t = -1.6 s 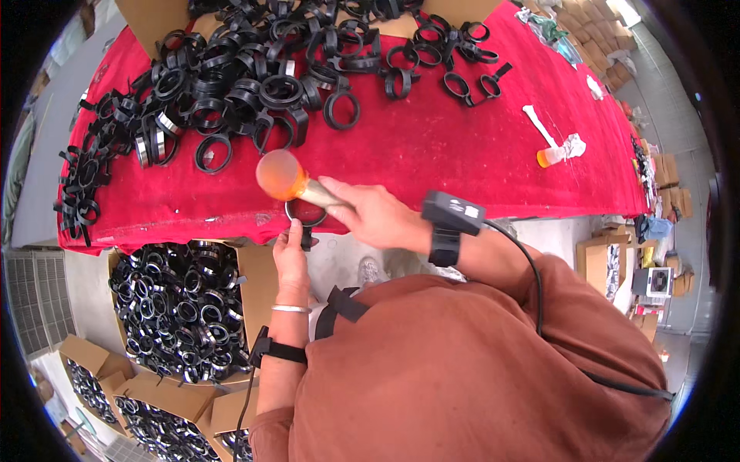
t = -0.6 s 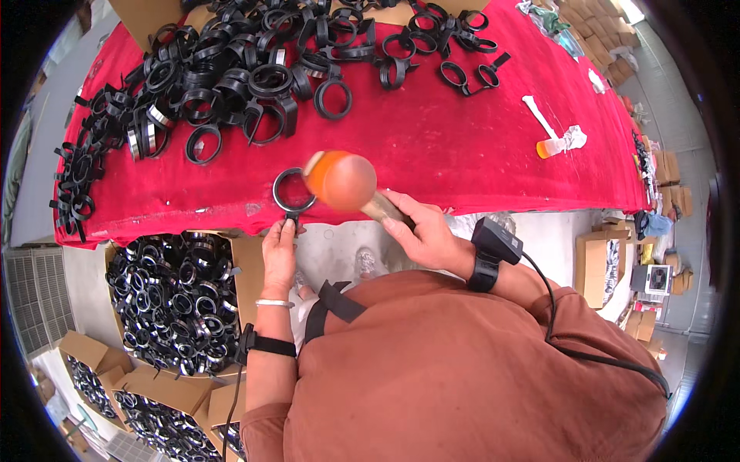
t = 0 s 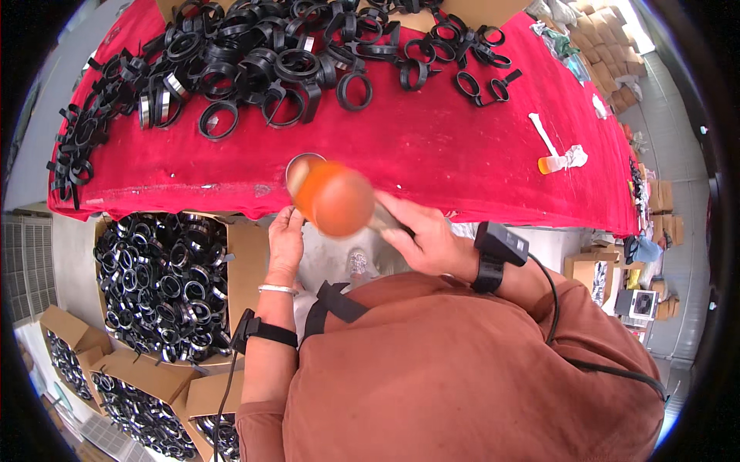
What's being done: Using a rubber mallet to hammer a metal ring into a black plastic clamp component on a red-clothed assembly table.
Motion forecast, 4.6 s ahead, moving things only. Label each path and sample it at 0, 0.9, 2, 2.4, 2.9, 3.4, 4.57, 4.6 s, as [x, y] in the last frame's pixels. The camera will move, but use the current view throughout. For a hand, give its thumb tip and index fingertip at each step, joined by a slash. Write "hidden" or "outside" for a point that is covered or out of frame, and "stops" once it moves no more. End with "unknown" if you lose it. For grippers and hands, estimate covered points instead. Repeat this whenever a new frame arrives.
orange rubber mallet with wooden handle: [364, 211] [338, 136] [357, 155] [351, 154] [306, 177] [328, 204] [410, 166] [410, 168]
black plastic clamp with metal ring: [303, 171] [308, 180] [304, 180] [305, 180] [306, 184] [312, 174] [197, 304] [193, 304]
left hand: [300, 205]/[310, 211] [299, 209]/[307, 217] [297, 212]/[304, 220] [296, 208]/[304, 216] [299, 209]/[307, 220] [305, 205]/[303, 197] [212, 318]/[219, 320] [204, 325]/[210, 327]
right hand: [384, 232]/[376, 188] [352, 142]/[337, 124] [372, 174]/[367, 144] [367, 172]/[358, 144] [329, 183]/[310, 160] [356, 212]/[339, 183] [402, 184]/[406, 182] [402, 184]/[406, 182]

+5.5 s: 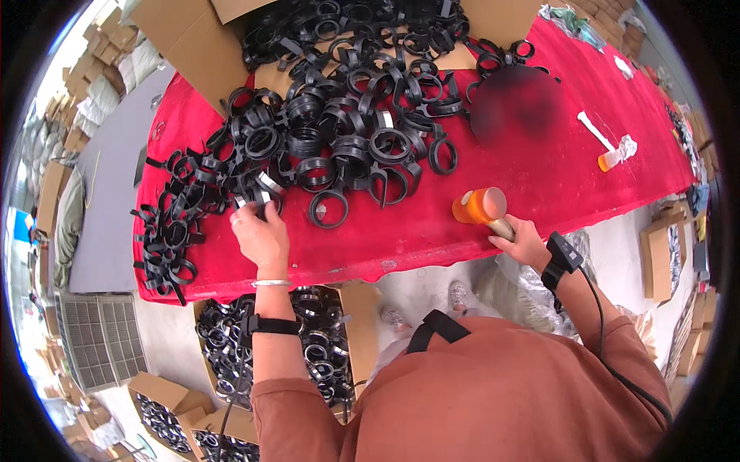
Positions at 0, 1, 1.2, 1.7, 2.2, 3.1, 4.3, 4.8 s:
orange rubber mallet with wooden handle: [497, 224] [492, 226] [492, 226] [492, 225] [475, 194] [331, 179] [347, 179] [348, 186]
black plastic clamp with metal ring: [245, 201] [271, 185] [295, 165] [270, 109] [444, 237] [337, 208] [350, 213] [348, 216]
black plastic clamp with metal ring: [266, 201] hidden hidden hidden hidden [308, 358] hidden hidden
large bunch of black plastic clamps: [182, 210] [182, 210] [182, 210] [182, 210] [182, 210] [182, 210] [232, 197] [303, 136]
left hand: [272, 207]/[257, 207] [347, 209]/[280, 179] [368, 178]/[305, 157] [278, 133]/[278, 121] [442, 276]/[435, 260] [309, 373]/[304, 374] [173, 229]/[154, 227] [251, 142]/[215, 144]
right hand: [493, 240]/[498, 228] [489, 241]/[494, 230] [489, 241]/[495, 231] [488, 241]/[494, 232] [461, 228]/[458, 210] [337, 195]/[337, 181] [354, 203]/[356, 188] [349, 208]/[352, 191]

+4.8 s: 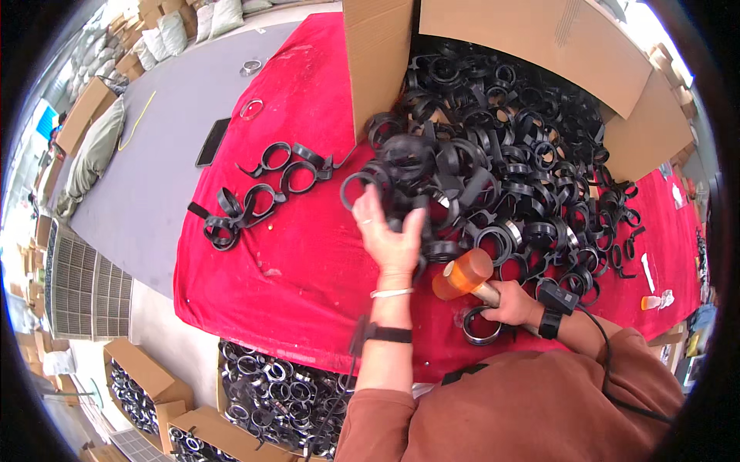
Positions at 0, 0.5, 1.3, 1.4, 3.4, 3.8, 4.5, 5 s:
orange rubber mallet with wooden handle: [484, 291] [484, 293] [482, 307] [481, 309] [448, 282] [445, 281] [484, 296] [531, 339]
black plastic clamp with metal ring: [482, 325] [483, 327] [481, 335] [481, 337] [453, 320] [447, 318] [473, 336] [502, 372]
large bunch of black plastic clamps: [407, 185] [440, 162] [456, 177] stops
small bunch of black plastic clamps: [260, 194] [260, 194] [311, 184] [315, 185] hidden hidden hidden hidden
left hand: [415, 212]/[365, 190] [461, 182]/[449, 159] [293, 157]/[294, 147] [304, 160]/[303, 149] unknown
right hand: [483, 316]/[484, 295] [486, 318]/[482, 291] [482, 327]/[479, 305] [481, 327]/[479, 307] [462, 308]/[464, 290] [456, 307]/[458, 289] [486, 329]/[488, 304] [513, 372]/[523, 345]

